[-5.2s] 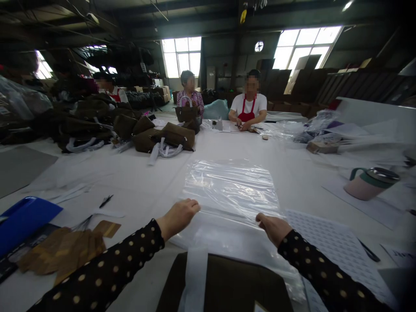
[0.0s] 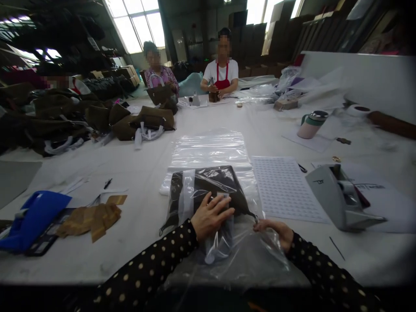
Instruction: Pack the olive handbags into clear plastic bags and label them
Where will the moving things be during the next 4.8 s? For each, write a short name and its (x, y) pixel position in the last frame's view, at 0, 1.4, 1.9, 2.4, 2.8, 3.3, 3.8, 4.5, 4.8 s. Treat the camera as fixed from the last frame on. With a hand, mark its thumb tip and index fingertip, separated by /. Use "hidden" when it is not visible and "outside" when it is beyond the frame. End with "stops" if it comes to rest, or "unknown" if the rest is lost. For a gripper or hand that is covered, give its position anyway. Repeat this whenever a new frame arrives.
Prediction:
olive handbag: (207, 199) (220, 187) (258, 160) stops
clear plastic bag: (214, 221) (230, 212) (265, 164) stops
left hand: (223, 218)/(235, 211) (229, 205)/(235, 191) (271, 158)/(270, 160) (280, 159)/(276, 154) (287, 151)/(283, 152) (288, 145)/(287, 148) (296, 146)/(294, 141) (298, 149)/(296, 144) (297, 149)/(294, 145)

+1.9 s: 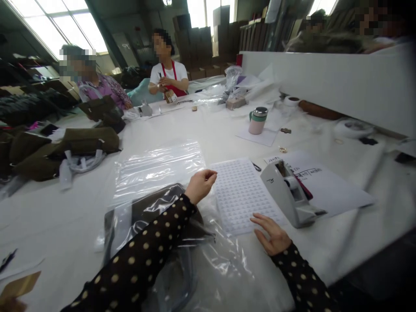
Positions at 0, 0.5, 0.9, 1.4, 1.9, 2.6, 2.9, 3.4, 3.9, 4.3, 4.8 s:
sheet of white labels: (242, 195) (242, 195) (242, 195) (238, 195) (241, 195) (242, 198) (243, 198) (242, 199) (242, 200) (241, 200) (227, 191)
left hand: (216, 177)/(218, 177) (235, 165)/(232, 160) (237, 158)/(235, 159) (235, 153)/(236, 155) (240, 155)/(239, 148) (241, 159)/(241, 152) (241, 159)/(240, 153) (241, 161)/(240, 155) (242, 161)/(241, 156) (241, 161)/(240, 156) (230, 147)/(228, 141)
right hand: (259, 230)/(252, 220) (255, 189)/(251, 184) (246, 157)/(246, 157) (244, 157)/(244, 156) (244, 157)/(244, 156) (244, 158)/(245, 162) (244, 159)/(245, 161) (244, 161)/(243, 163) stops

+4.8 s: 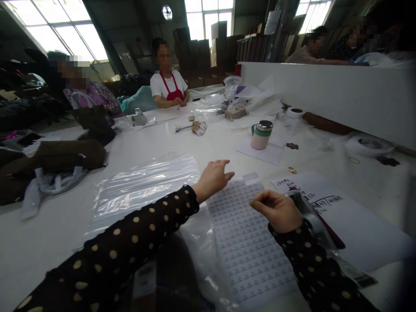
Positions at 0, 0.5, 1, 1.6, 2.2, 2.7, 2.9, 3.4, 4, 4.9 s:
olive handbag: (166, 277) (166, 277) (166, 277) (166, 277) (166, 277) (116, 299) outside outside (40, 304) outside
clear plastic bag: (185, 273) (185, 273) (185, 273) (185, 273) (154, 274) (114, 275) (140, 284) outside (108, 246) (185, 298)
small white label sticker: (250, 201) (178, 232) (115, 254) (130, 249) (133, 241) hidden hidden hidden hidden hidden
right hand: (250, 201)/(255, 203) outside/(134, 278) (57, 300)/(64, 280) (84, 282)/(91, 263) unknown

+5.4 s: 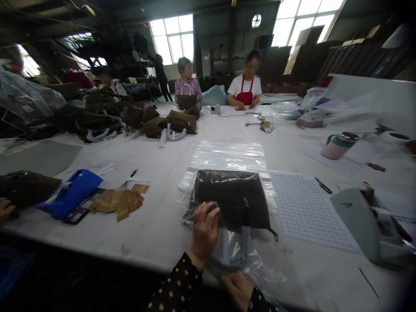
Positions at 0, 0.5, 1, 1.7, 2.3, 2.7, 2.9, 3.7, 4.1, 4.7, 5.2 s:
clear plastic bag: (234, 225) (230, 227) (230, 224) (240, 221) (244, 212) (241, 220) (235, 220) (232, 218) (239, 227) (237, 220) (235, 220)
left hand: (213, 215)/(215, 206) (170, 249)/(173, 254) (201, 201)/(201, 204) (228, 217)/(226, 203) (229, 216)/(228, 201) (229, 217)/(222, 201) (226, 218)/(217, 203) (213, 222)/(220, 213) (230, 293)/(231, 262) (231, 295)/(234, 265) (232, 290)/(233, 267)
right hand: (221, 274)/(233, 294) (226, 291)/(219, 265) (219, 269)/(213, 282) (329, 273)/(319, 262) outside (392, 247)/(405, 261) (278, 216)/(286, 220) (283, 257)/(271, 264) (282, 250)/(272, 245) (272, 239)/(272, 234) (270, 229)/(269, 216)

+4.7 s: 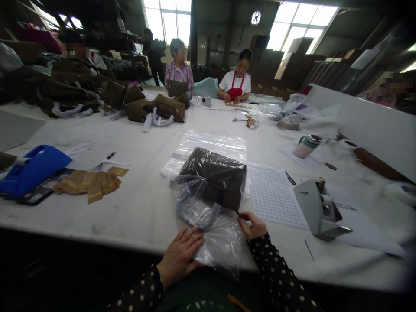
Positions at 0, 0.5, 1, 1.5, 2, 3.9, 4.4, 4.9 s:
olive handbag: (213, 180) (213, 180) (213, 180) (205, 183) (201, 197) stops
clear plastic bag: (213, 204) (211, 203) (210, 202) (206, 200) (198, 205) (204, 203) (203, 203) (193, 203)
left hand: (200, 267)/(206, 242) (202, 263)/(205, 244) (199, 254)/(200, 238) (173, 230)/(179, 234) (163, 239)/(167, 224) (190, 217)/(198, 205) (189, 218)/(196, 206) (189, 220)/(186, 203)
right hand: (242, 220)/(242, 216) (241, 212)/(242, 201) (240, 225)/(234, 226) (236, 214)/(233, 214) (221, 224)/(224, 221) unknown

